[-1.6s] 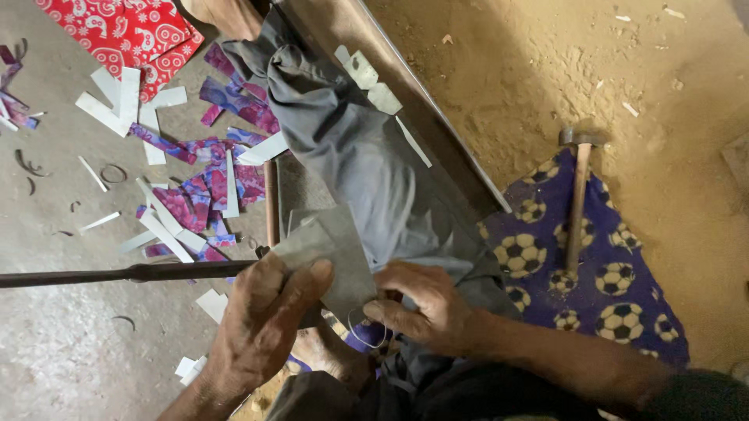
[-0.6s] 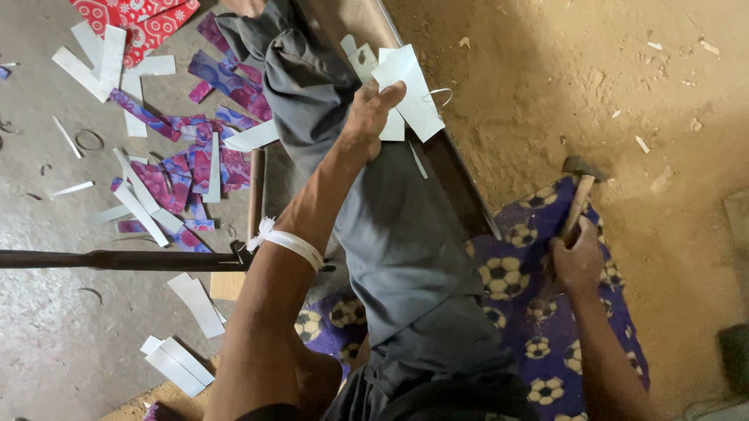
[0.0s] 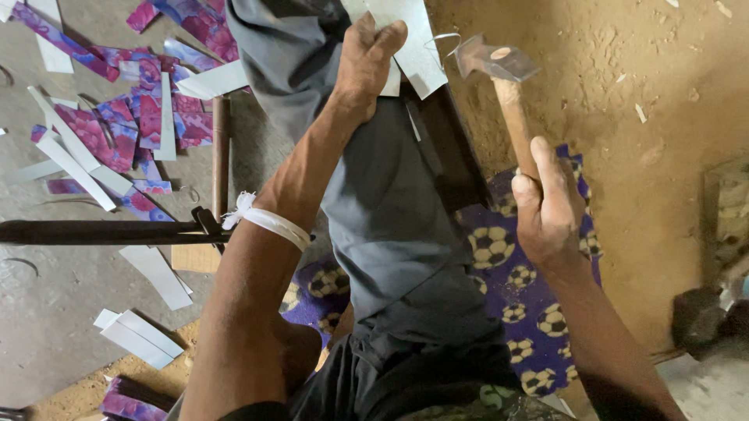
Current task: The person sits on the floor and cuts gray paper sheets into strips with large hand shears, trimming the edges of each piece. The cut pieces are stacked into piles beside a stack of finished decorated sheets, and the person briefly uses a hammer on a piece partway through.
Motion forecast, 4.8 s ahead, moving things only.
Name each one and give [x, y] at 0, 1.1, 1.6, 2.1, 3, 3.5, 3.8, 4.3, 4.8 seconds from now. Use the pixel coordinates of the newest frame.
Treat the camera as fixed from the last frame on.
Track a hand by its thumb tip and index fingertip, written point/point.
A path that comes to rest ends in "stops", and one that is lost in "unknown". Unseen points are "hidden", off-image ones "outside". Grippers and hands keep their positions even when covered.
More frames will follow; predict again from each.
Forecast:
wooden-handled hammer: [513, 117] [481, 101] [519, 155] [503, 145] [503, 145] [503, 145] [503, 145] [503, 145] hidden
large iron shears: [58, 233] [58, 233] [58, 233] [58, 233] [58, 233] [58, 233] [58, 233] [58, 233] [142, 112]
gray strip with curled sliver: [418, 49] [418, 47] [435, 47] [398, 243] [339, 171] [324, 187] [227, 197] [177, 228] outside
gray rectangular strip: hidden hidden hidden hidden hidden [294, 204] [280, 210] [252, 222] [252, 222]
narrow gray template strip: [390, 80] [391, 82] hidden hidden [291, 219] [261, 214] hidden hidden hidden
left hand: [402, 23]/[406, 12] [402, 28]/[401, 19] [421, 64]/[404, 63] [380, 287]/[406, 265] [285, 219]/[284, 198] [253, 209]/[269, 203] [217, 211]/[226, 184] [154, 226]/[107, 189] outside
right hand: [518, 178]/[539, 144] [502, 162]/[510, 130] [523, 187]/[532, 167] [442, 164]/[391, 172] [349, 165]/[345, 138] [331, 183]/[328, 155] [253, 206]/[244, 175] [229, 179]/[212, 145] [293, 193]/[296, 176]

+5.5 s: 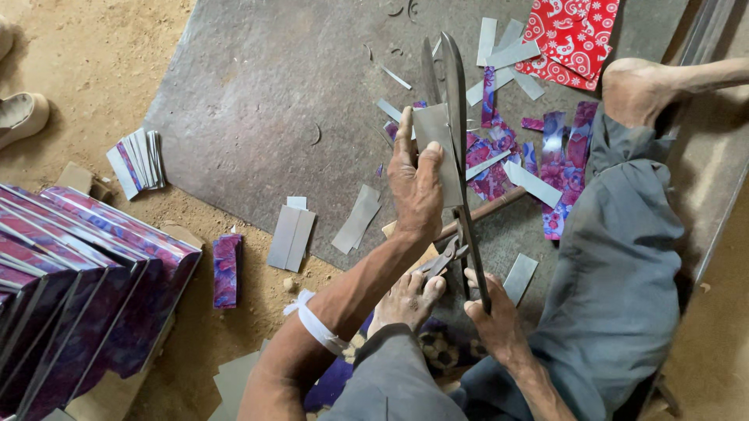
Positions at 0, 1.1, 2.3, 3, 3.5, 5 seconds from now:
gray strip with curled sliver: [438, 154] [457, 225] [407, 44] [441, 162] [434, 165] [361, 232]
left hand: [433, 148]/[409, 108] [452, 221]/[441, 169] [400, 47]/outside [436, 158]/[411, 123] [424, 163]/[400, 126] [411, 315]/[422, 300]
right hand: [470, 301]/[470, 271] [515, 222]/[515, 214] [470, 291]/[473, 280] [468, 303]/[471, 272] [455, 280]/[453, 267] [531, 298]/[511, 282]

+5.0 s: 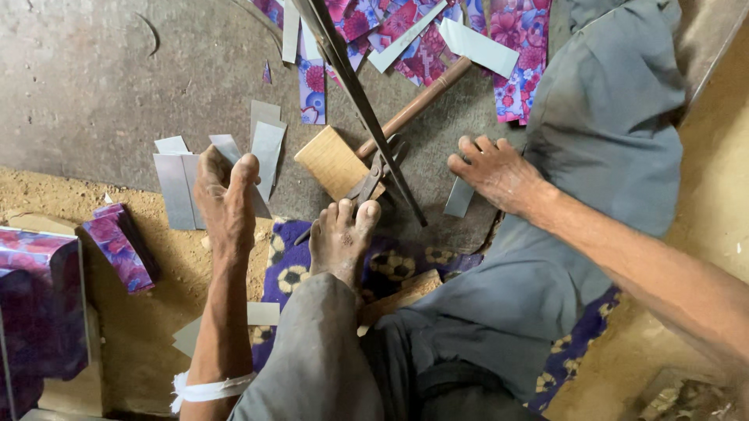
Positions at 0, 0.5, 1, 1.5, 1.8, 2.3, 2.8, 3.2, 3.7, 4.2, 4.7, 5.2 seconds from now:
wooden-handled hammer: hidden hidden hidden hidden hidden [597, 264] [597, 264] [570, 262] [636, 288] [692, 257] outside outside
gray rectangular strip: [462, 193] [463, 185] [463, 182] [465, 183] [450, 168] [555, 226] [699, 300] [656, 191] [593, 188] [606, 195] [607, 198] [608, 202]
narrow gray template strip: [234, 166] [245, 175] [248, 173] [245, 178] [243, 171] [470, 199] [584, 180] [572, 158] [565, 144] [581, 144] stops
left hand: [357, 229]/[365, 211] [253, 157]/[245, 142] [253, 162]/[242, 150] [357, 256]/[369, 211] [332, 193]/[318, 168] [489, 218]/[484, 193] [593, 214]/[572, 188] [619, 147]/[612, 121] [586, 156]/[591, 148] [595, 161]/[602, 153] [599, 164]/[605, 154] [600, 164]/[608, 158]
right hand: [484, 177]/[462, 165] [475, 197]/[452, 192] [475, 189]/[463, 186] [475, 194]/[451, 192] [452, 168]/[458, 151] [498, 226]/[501, 221] [588, 259]/[581, 245] [543, 265]/[568, 263] [588, 298]/[616, 283] [622, 278]/[652, 257] [640, 274]/[677, 259] [630, 261]/[669, 239]

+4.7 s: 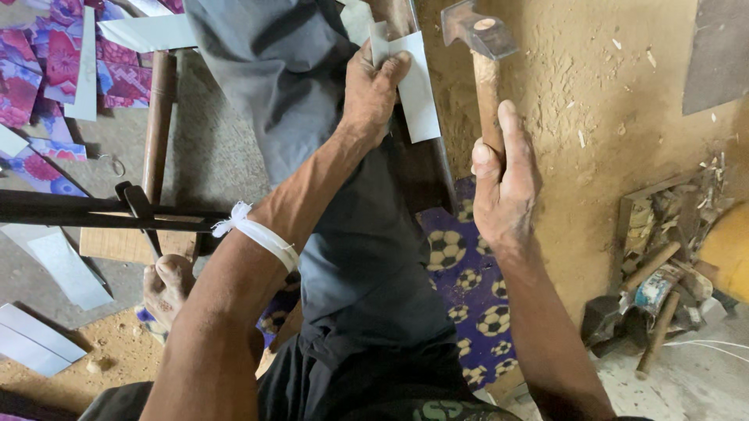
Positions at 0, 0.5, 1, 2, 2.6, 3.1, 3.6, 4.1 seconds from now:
wooden-handled hammer: [487, 94] [450, 93] [478, 95] hidden hidden hidden hidden hidden
large iron shears: [41, 208] [41, 208] [41, 208] [41, 208] outside outside outside outside
gray rectangular strip: [415, 89] [417, 93] [418, 89] hidden outside outside outside outside
narrow gray template strip: [379, 44] [379, 47] [381, 45] hidden outside outside outside outside
right hand: [482, 147]/[506, 110] [469, 139]/[484, 96] [476, 142]/[494, 101] [296, 174]/[280, 131] [242, 204]/[223, 178] [270, 227]/[240, 199] [250, 225]/[233, 181] [252, 214]/[231, 178]

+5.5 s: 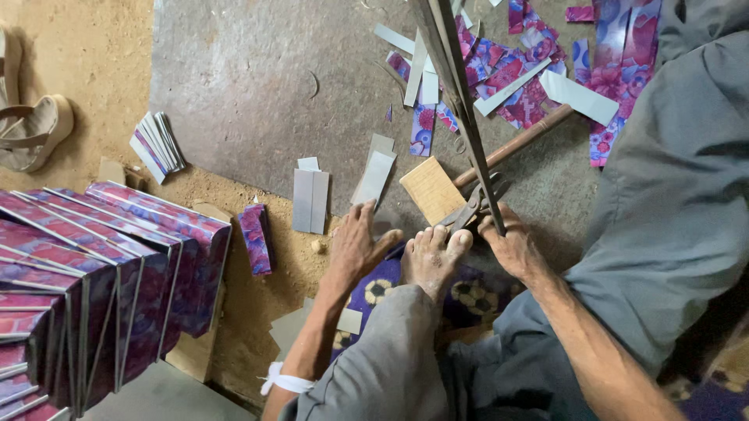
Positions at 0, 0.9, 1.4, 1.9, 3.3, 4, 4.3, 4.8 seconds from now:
large iron shears: [459, 94] [461, 87] [473, 83] [481, 75] [491, 72] [453, 87] stops
gray rectangular strip: [374, 179] [361, 179] [369, 236] [343, 295] hidden hidden hidden hidden
small pile of gray strips: [377, 166] [359, 171] [354, 247] [325, 310] [325, 172] [400, 192] [397, 213] [411, 213]
overlapping pile of gray strips: [310, 199] [310, 199] [310, 199] [310, 199] [328, 196] [405, 188] [400, 210] [414, 211]
left hand: [392, 224]/[365, 194] [360, 171]/[356, 154] [367, 231]/[351, 186] [322, 285]/[335, 252] [338, 180]/[320, 169] [396, 169]/[406, 138] [365, 156]/[391, 143] [402, 196]/[389, 172]
right hand: [483, 225]/[487, 218] [479, 212]/[479, 201] [486, 208]/[481, 203] [486, 202]/[482, 195] [489, 206]/[484, 203] [408, 237]/[423, 205] [413, 276]/[418, 228] [420, 248]/[427, 222]

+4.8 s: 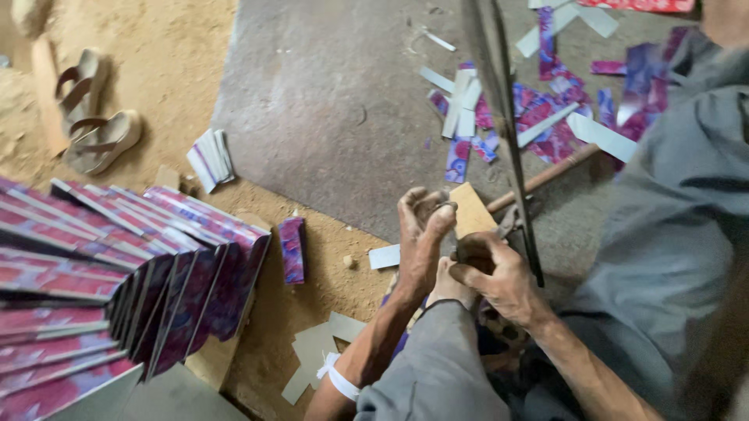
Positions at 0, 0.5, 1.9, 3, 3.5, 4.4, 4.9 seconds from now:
narrow gray template strip: [387, 256] [387, 256] [387, 256] [419, 196] [480, 165] [468, 149] [483, 143]
small pile of gray strips: [451, 232] [303, 234] [289, 251] stops
overlapping pile of gray strips: [451, 232] [303, 234] [289, 251] stops
wide gray sheet: [315, 349] [315, 349] [327, 345] [354, 245] [490, 152] [482, 131] [497, 124]
left hand: [443, 215]/[429, 195] [321, 244]/[312, 245] [342, 355]/[304, 355] [325, 258]/[336, 251] [449, 115]/[452, 130] [415, 156]/[414, 135] [424, 146]/[427, 128]
right hand: [454, 268]/[461, 245] [476, 273]/[473, 247] [432, 255]/[425, 228] [451, 214]/[450, 202] [504, 175]/[504, 154] [484, 184]/[500, 155] [488, 184]/[505, 158]

